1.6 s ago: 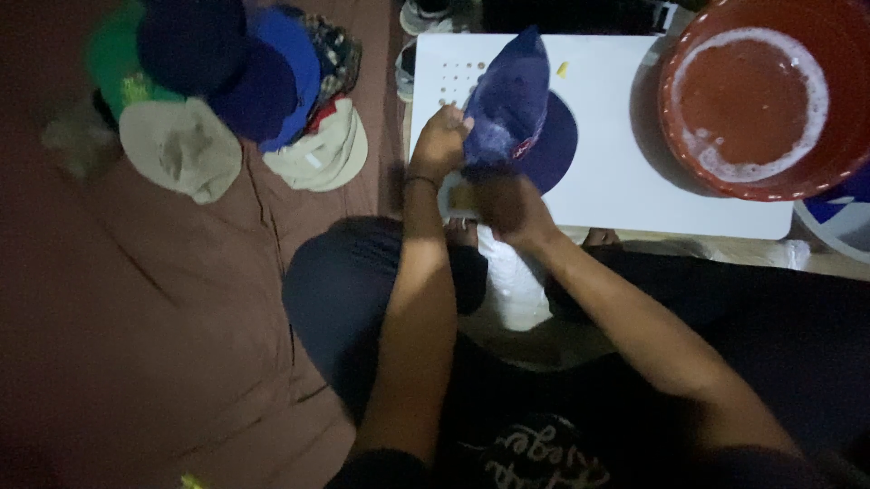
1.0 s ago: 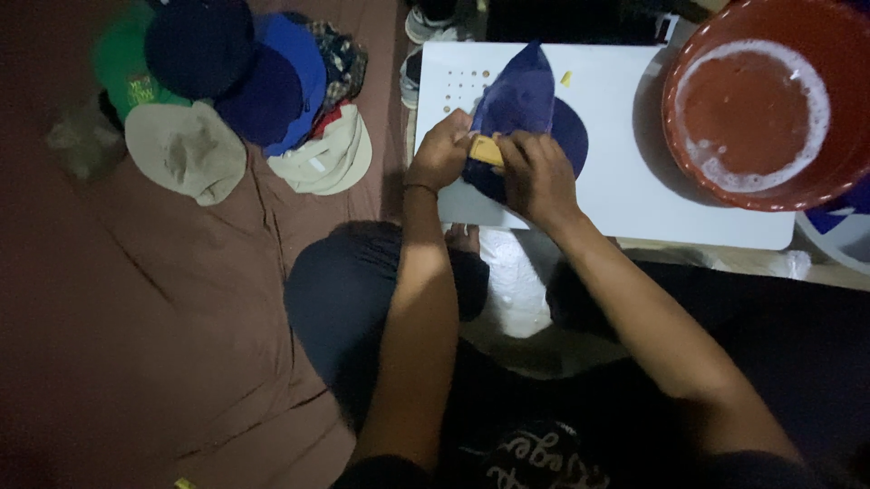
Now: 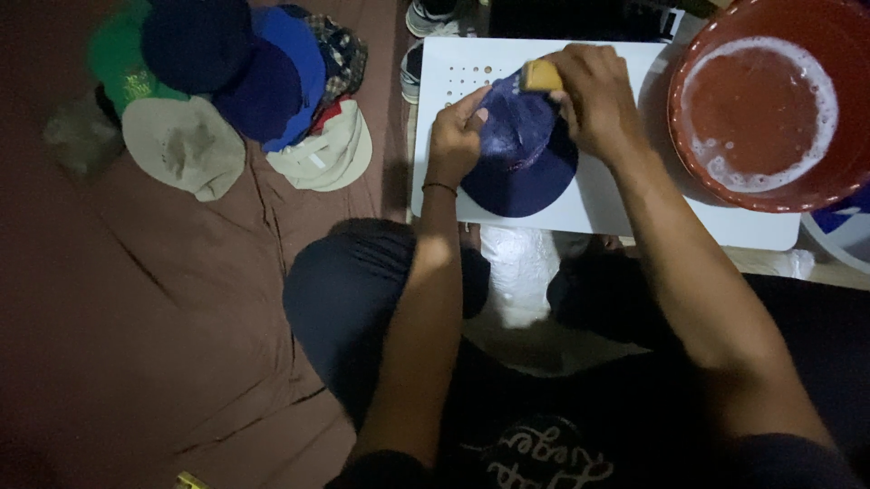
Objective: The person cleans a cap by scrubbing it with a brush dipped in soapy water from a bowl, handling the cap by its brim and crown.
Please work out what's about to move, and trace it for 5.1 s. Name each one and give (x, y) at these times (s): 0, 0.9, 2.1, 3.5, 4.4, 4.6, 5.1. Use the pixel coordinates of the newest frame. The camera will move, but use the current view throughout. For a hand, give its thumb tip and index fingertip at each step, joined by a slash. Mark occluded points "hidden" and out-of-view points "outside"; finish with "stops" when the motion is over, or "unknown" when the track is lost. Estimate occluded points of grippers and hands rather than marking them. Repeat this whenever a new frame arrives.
navy blue abc sports cap: (518, 141) (513, 154) (508, 137) (507, 126) (514, 119) (512, 118) (509, 134)
yellow scrub brush: (542, 77) (525, 107) (551, 140) (549, 137) (533, 153) (562, 131) (543, 126)
left hand: (484, 114)/(491, 88) (486, 114)/(498, 90) (466, 104)/(473, 71) (498, 102)/(485, 114) (491, 100)/(484, 110) (488, 98)/(482, 105) (488, 106)/(482, 101)
right hand: (536, 103)/(529, 77) (535, 122)/(531, 88) (552, 149)/(558, 126) (532, 150)/(556, 127) (527, 166)/(541, 139) (551, 145)/(570, 133) (541, 134)/(553, 130)

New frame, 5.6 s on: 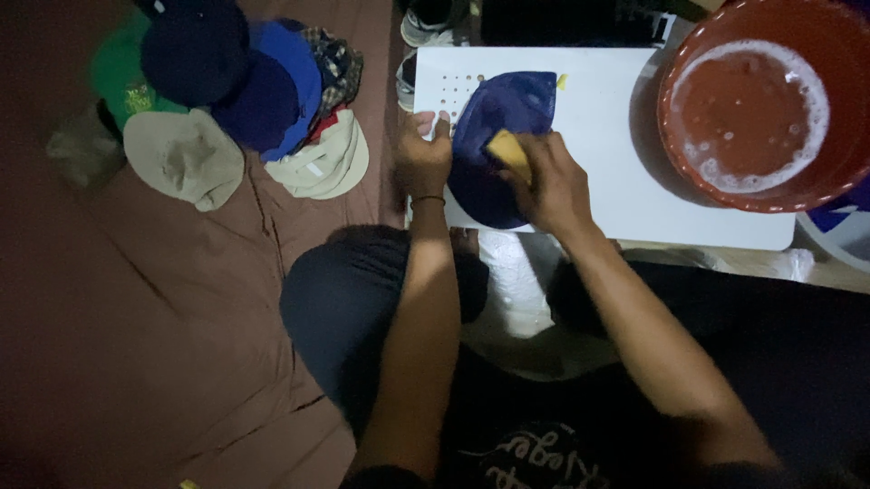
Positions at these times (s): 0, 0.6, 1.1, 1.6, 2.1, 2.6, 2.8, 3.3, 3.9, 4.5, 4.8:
navy blue abc sports cap: (502, 141) (525, 115) (526, 117) (530, 115) (529, 111) (531, 113) (533, 113) (523, 116) (521, 116) stops
yellow scrub brush: (508, 152) (488, 138) (490, 169) (498, 171) (487, 162) (516, 166) (479, 159) (562, 157) (580, 107) (556, 126) (566, 102)
left hand: (449, 118)/(438, 118) (496, 175)/(456, 143) (493, 172)/(454, 149) (511, 190)/(459, 144) (514, 190)/(457, 145) (516, 187)/(449, 143) (508, 193)/(446, 147) (514, 183)/(453, 140) (520, 188)/(494, 133) stops
right hand: (508, 164)/(520, 133) (494, 161)/(494, 134) (504, 181)/(492, 157) (520, 203)/(495, 164) (514, 180)/(495, 153) (541, 185)/(521, 154) (501, 186)/(485, 151) (573, 170)/(576, 144) (570, 115)/(579, 116) (549, 135)/(560, 131) (558, 108)/(579, 99)

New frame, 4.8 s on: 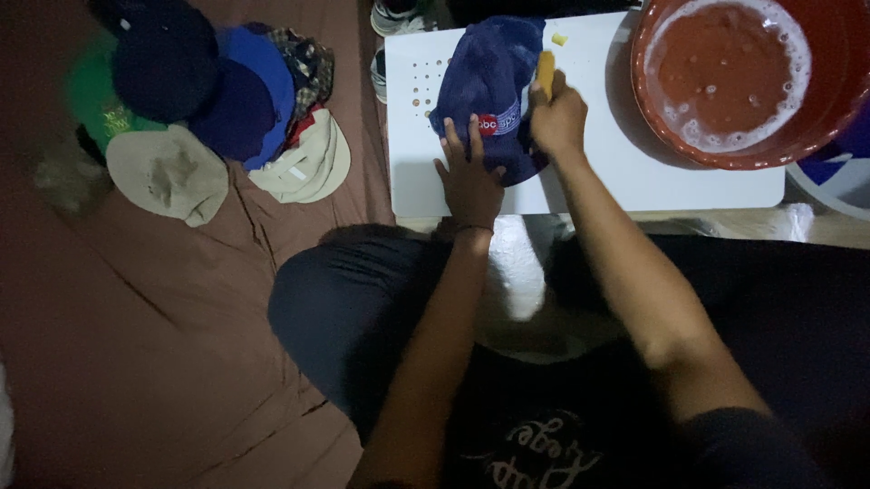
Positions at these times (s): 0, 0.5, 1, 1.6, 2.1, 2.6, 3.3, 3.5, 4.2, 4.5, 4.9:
navy blue abc sports cap: (491, 96) (489, 97) (499, 90) (503, 104) (509, 105) (504, 98) (500, 98) stops
yellow scrub brush: (542, 77) (534, 118) (616, 84) (753, 34) (842, 21) (692, 9) (520, 65) (524, 82) (537, 83) (538, 114) (525, 85)
right hand: (534, 84)/(556, 73) (528, 128)/(548, 102) (624, 123)/(640, 89) (770, 58)/(783, 43) (841, 28)/outside (685, 51)/(715, 13) (522, 89)/(536, 55) (528, 116)/(544, 82) (552, 115)/(559, 70) (543, 143)/(551, 101) (534, 115)/(540, 72)

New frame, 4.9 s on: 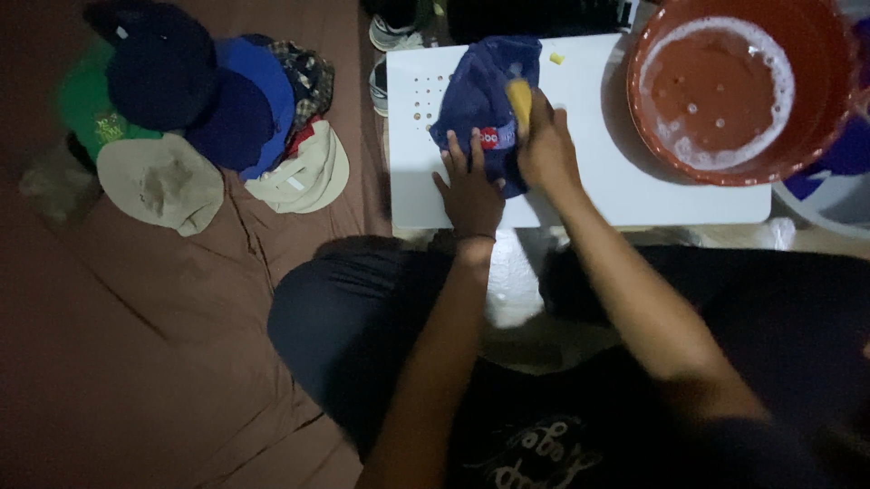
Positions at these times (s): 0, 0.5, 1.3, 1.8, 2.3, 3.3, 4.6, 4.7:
yellow scrub brush: (519, 103) (490, 95) (490, 74) (488, 92) (469, 128) (474, 140) (487, 158) (510, 151)
left hand: (502, 184)/(475, 133) (501, 186)/(473, 135) (503, 186)/(471, 138) (504, 182)/(464, 141) (477, 182)/(459, 144) (496, 179)/(447, 150) (498, 179)/(442, 139) (499, 180)/(442, 138)
right hand: (528, 132)/(534, 91) (507, 125)/(505, 84) (526, 102)/(492, 59) (521, 117)/(488, 79) (471, 145)/(478, 105) (505, 174)/(483, 134) (515, 167)/(492, 151) (527, 157)/(508, 143)

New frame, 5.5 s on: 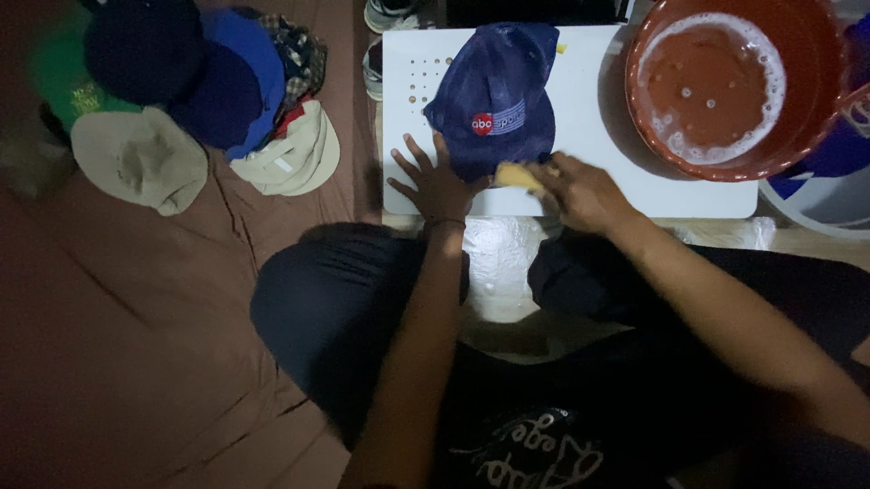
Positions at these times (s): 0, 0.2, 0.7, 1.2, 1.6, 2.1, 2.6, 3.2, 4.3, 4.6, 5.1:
yellow scrub brush: (521, 177) (550, 130) (484, 146) (466, 137) (493, 157) (507, 154) (495, 172) (500, 178) (547, 117) (547, 119) (548, 126)
right hand: (547, 188)/(534, 159) (560, 166)/(556, 138) (498, 172)/(490, 141) (486, 170)/(471, 137) (516, 173)/(495, 148) (527, 168)/(507, 152) (517, 179)/(500, 151) (522, 185)/(506, 157) (543, 149)/(562, 116) (545, 145)/(565, 113) (551, 165)/(565, 125)

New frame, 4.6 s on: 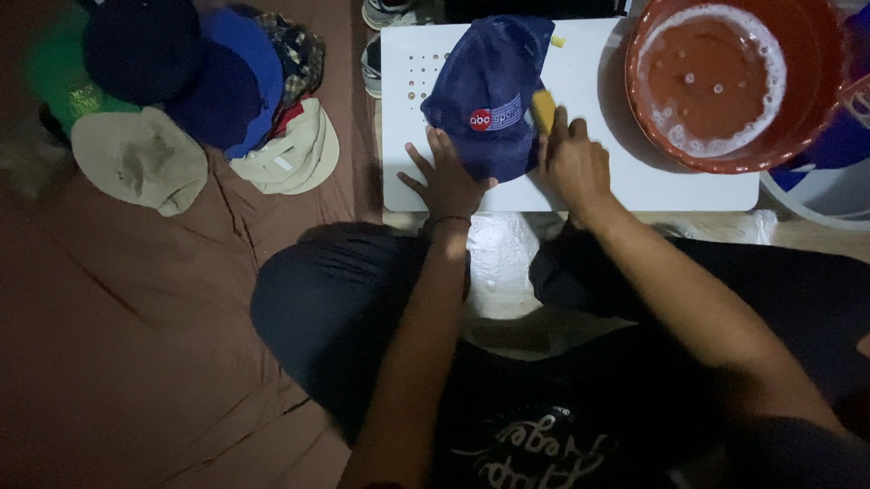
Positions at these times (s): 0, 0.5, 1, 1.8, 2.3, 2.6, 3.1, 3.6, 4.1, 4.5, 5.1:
navy blue abc sports cap: (489, 95) (488, 92) (489, 93) (485, 94) (484, 92) (484, 93) (489, 84) (492, 105) (493, 87) (491, 73) (515, 91)
yellow scrub brush: (542, 113) (544, 119) (506, 169) (538, 122) (528, 133) (543, 103) (533, 86) (524, 65) (505, 75) (554, 78) (620, 49)
left hand: (489, 181)/(438, 127) (488, 180)/(437, 126) (488, 181)/(436, 126) (488, 180)/(436, 126) (488, 178)/(435, 127) (488, 179)/(433, 127) (477, 55)/(420, 27) (483, 72)/(480, 62) (464, 79)/(462, 61) (503, 106)/(509, 79) (464, 113)/(455, 110)
right hand: (541, 138)/(560, 106) (547, 158)/(560, 118) (529, 184)/(520, 150) (554, 145)/(557, 110) (527, 180)/(540, 127) (544, 133)/(563, 102) (540, 109)/(562, 68) (527, 97)/(544, 53) (515, 98)/(522, 52) (529, 102)/(545, 86) (564, 67)/(589, 64)

